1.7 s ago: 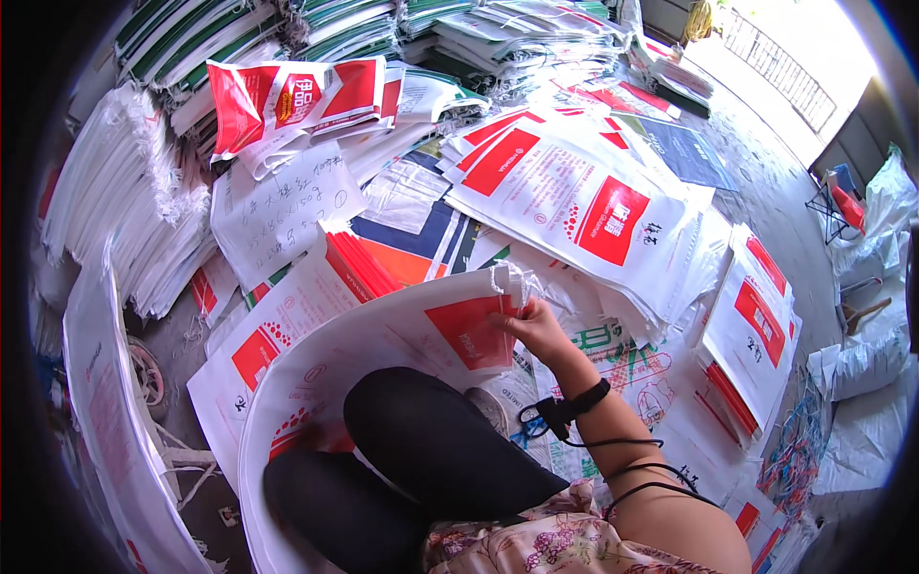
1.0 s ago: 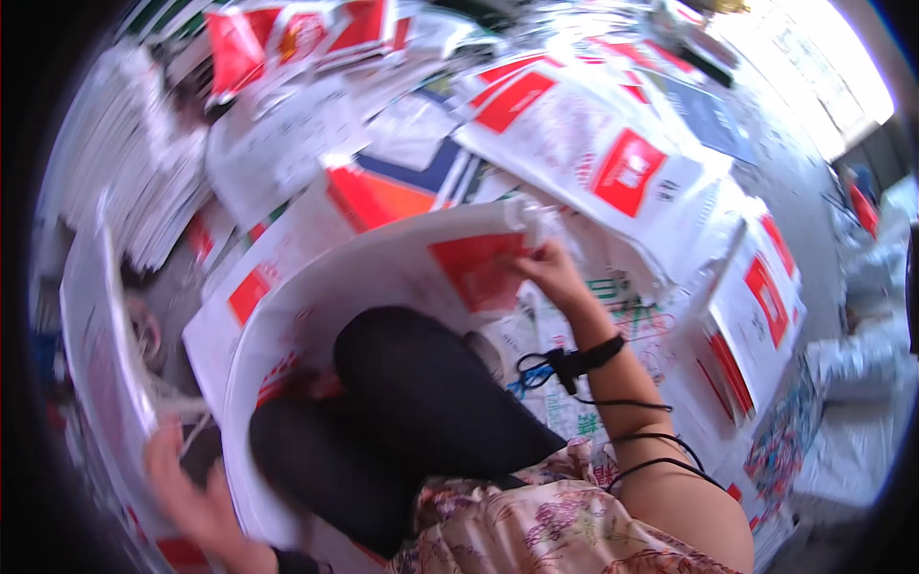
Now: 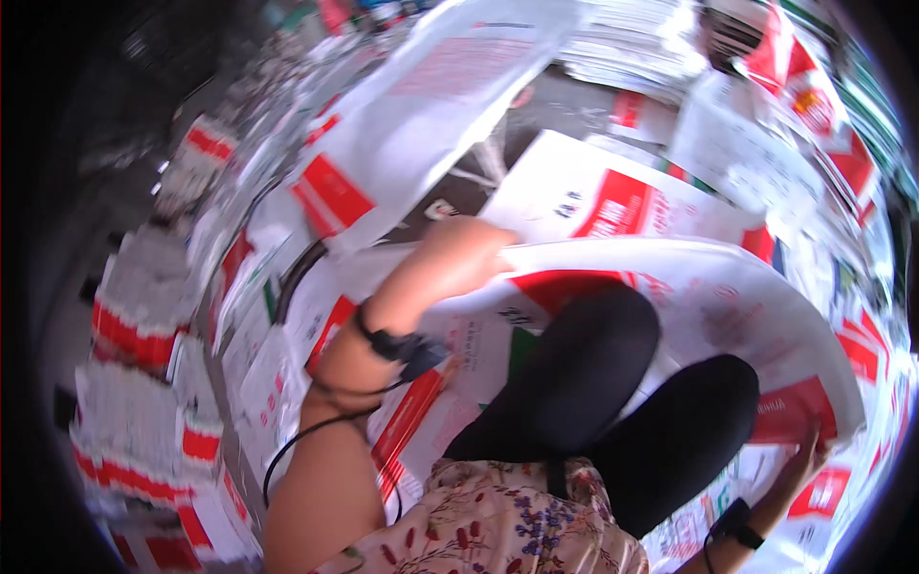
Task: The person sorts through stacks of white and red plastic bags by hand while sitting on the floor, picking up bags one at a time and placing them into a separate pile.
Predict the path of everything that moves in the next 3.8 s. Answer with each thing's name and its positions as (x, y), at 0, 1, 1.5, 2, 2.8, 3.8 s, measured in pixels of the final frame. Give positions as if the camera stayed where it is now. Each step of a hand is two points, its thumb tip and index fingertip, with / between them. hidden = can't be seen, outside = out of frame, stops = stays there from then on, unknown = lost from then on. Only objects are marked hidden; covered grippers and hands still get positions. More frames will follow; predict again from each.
bundle of white and red MSG bags: (682, 294) (730, 324) (656, 301) (668, 313) (655, 219) (635, 239)
left hand: (509, 270)/(500, 249) (799, 422)/(829, 430) (741, 333)/(773, 323) (479, 264)/(479, 246) (574, 107)/(581, 73) (567, 294)/(584, 314)
right hand: (817, 425)/(820, 420) (782, 441)/(791, 429) (737, 435)/(748, 429) (760, 423)/(772, 414) (768, 290)/(766, 284) (772, 261)/(763, 268)

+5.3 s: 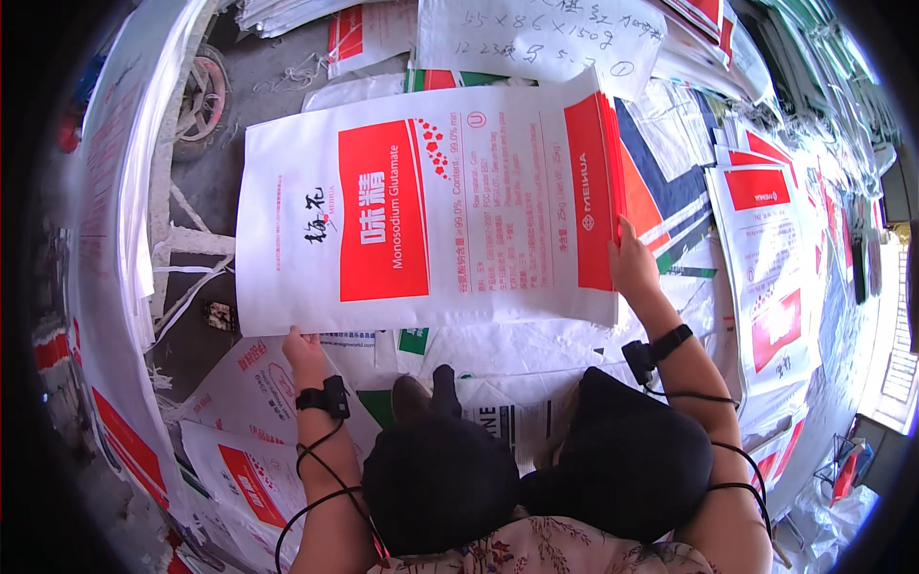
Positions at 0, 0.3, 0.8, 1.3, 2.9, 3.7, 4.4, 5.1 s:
bundle of white and red MSG bags: (434, 211) (451, 211) (455, 206) (457, 201) (381, 256) stops
single white and red MSG bag: (270, 495) (270, 495) (270, 495) (270, 495) (285, 510) (305, 541) outside (487, 376)
left hand: (294, 324)/(296, 316) (309, 314)/(313, 312) (354, 334)/(340, 320) (373, 328)/(349, 304) (366, 475)/(346, 468) (312, 450)/(305, 440) (373, 518)/(396, 513) (404, 409)/(407, 416)
right hand: (613, 244)/(623, 222) (626, 250)/(636, 229) (612, 256)/(623, 225) (602, 241)/(615, 207) (518, 393)/(466, 342) (393, 555)/(370, 508) (695, 107)/(604, 49) (772, 174)/(756, 157)

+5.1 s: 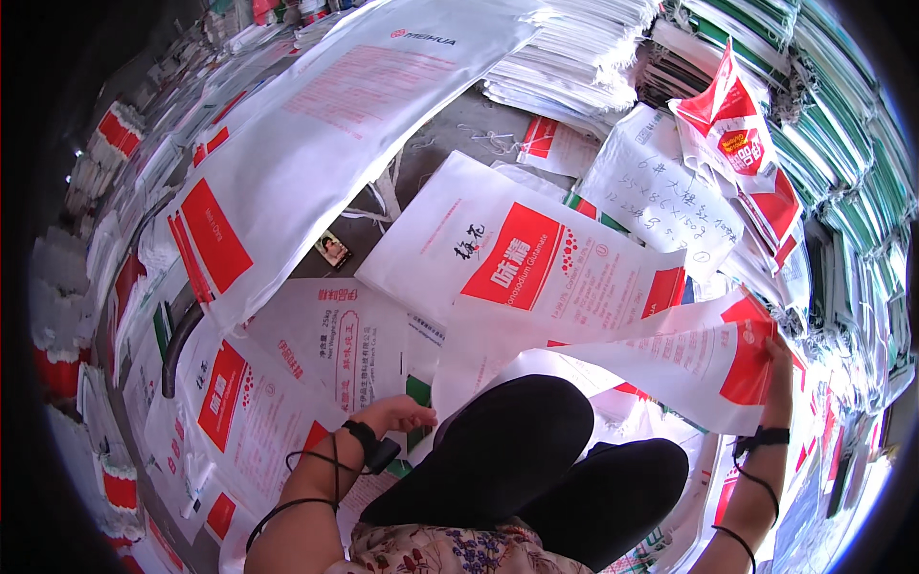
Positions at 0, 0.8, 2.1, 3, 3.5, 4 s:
single white and red MSG bag: (574, 359) (558, 263) (538, 287) (531, 292) (528, 284) (505, 292)
bundle of white and red MSG bags: (337, 129) (337, 129) (337, 129) (337, 129) (337, 129) (314, 144)
left hand: (425, 411)/(422, 419) (391, 266)/(367, 250) (414, 311)/(417, 317) (435, 322)/(439, 331) (440, 318)/(443, 320) (203, 319)/(226, 302)
right hand: (766, 333)/(760, 323) (707, 340)/(704, 328) (655, 362)/(655, 368) (653, 355)/(663, 364) (667, 352)/(672, 355) (660, 292)/(661, 291)

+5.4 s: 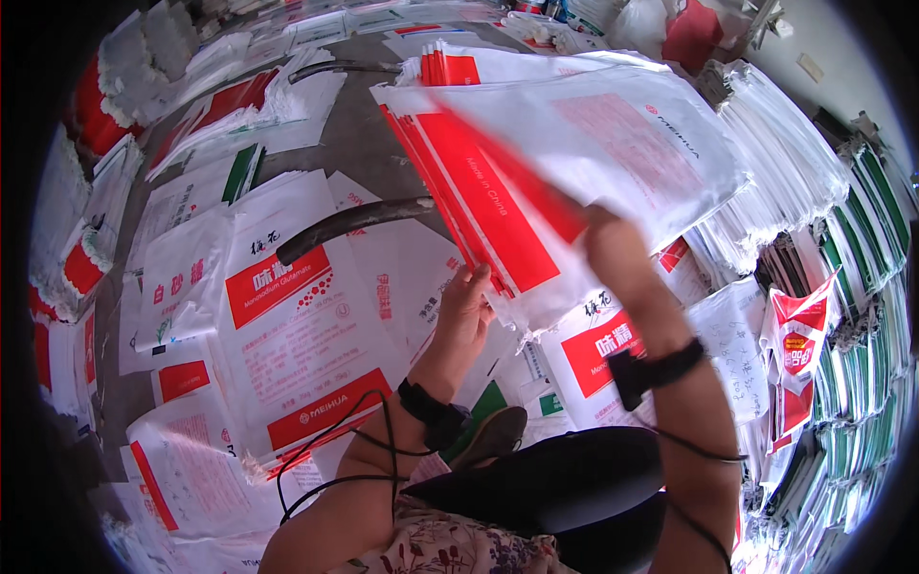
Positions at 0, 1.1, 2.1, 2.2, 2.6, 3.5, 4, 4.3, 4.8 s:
bundle of white and red MSG bags: (574, 165) (569, 176) (580, 183) (569, 177) (564, 167) (552, 180) (562, 172) (549, 181) (558, 173)
left hand: (475, 266)/(485, 255) (482, 265)/(486, 250) (496, 269)/(492, 252) (495, 268)/(490, 250) (497, 267)/(491, 249) (490, 273)/(486, 256) (498, 274)/(493, 257) (484, 276)/(486, 261) (491, 279)/(493, 265)
right hand: (580, 238)/(557, 208) (574, 271)/(543, 234) (550, 310)/(527, 274) (555, 313)/(538, 282) (525, 279)/(520, 249) (667, 183)/(624, 138) (542, 274)/(534, 257) (635, 208)/(608, 162) (542, 273)/(529, 253)

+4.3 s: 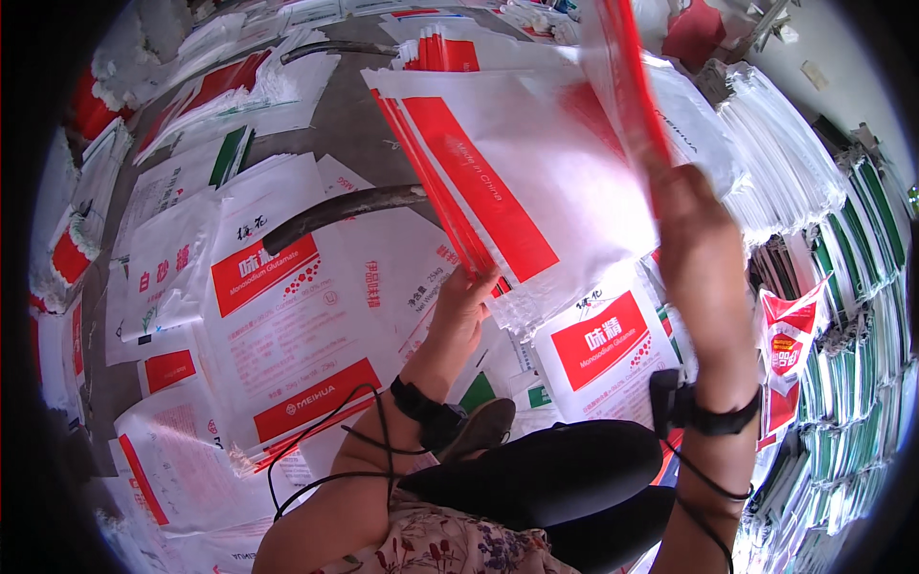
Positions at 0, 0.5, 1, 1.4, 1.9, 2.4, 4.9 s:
bundle of white and red MSG bags: (563, 172) (574, 164) (579, 167) (581, 168) (577, 165) (581, 163) (789, 462)
left hand: (495, 267)/(496, 252) (501, 271)/(504, 256) (490, 262)/(506, 253) (504, 273)/(507, 260) (504, 272)/(513, 260) (491, 274)/(497, 261) (891, 376)/(898, 334)
right hand: (659, 209)/(635, 160) (555, 267)/(542, 246) (549, 286)/(541, 246) (599, 248)/(587, 233) (527, 299)/(520, 257) (663, 193)/(640, 161) unknown

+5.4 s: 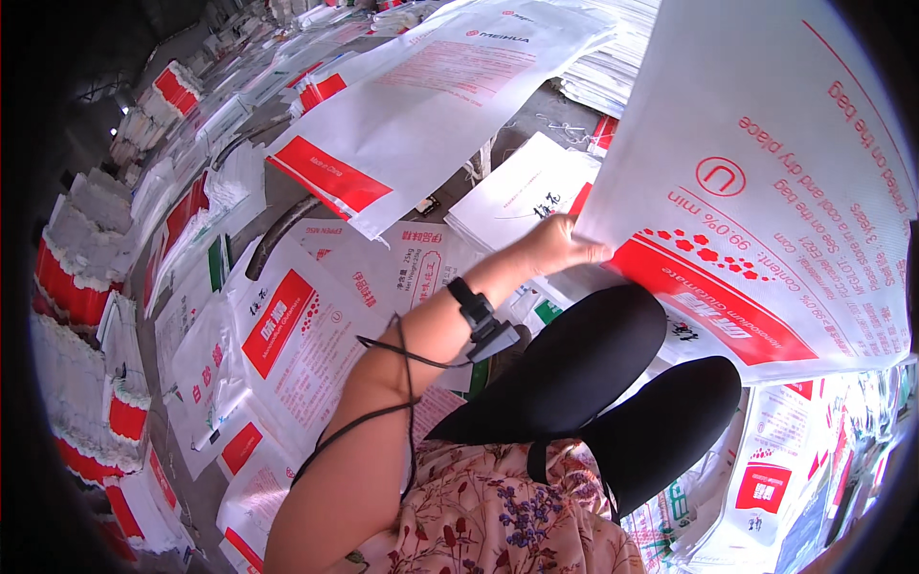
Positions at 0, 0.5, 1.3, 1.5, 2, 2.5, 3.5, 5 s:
bundle of white and red MSG bags: (747, 237) (727, 252) (709, 312) (713, 310) (664, 318) (659, 256) (618, 239) (607, 252)
left hand: (609, 254)/(612, 234) (580, 161)/(566, 151) (540, 238)/(542, 219) (537, 225)/(531, 209) (519, 242)/(515, 225) (544, 143)/(533, 130) (549, 275)/(550, 288) (518, 272)/(518, 277)

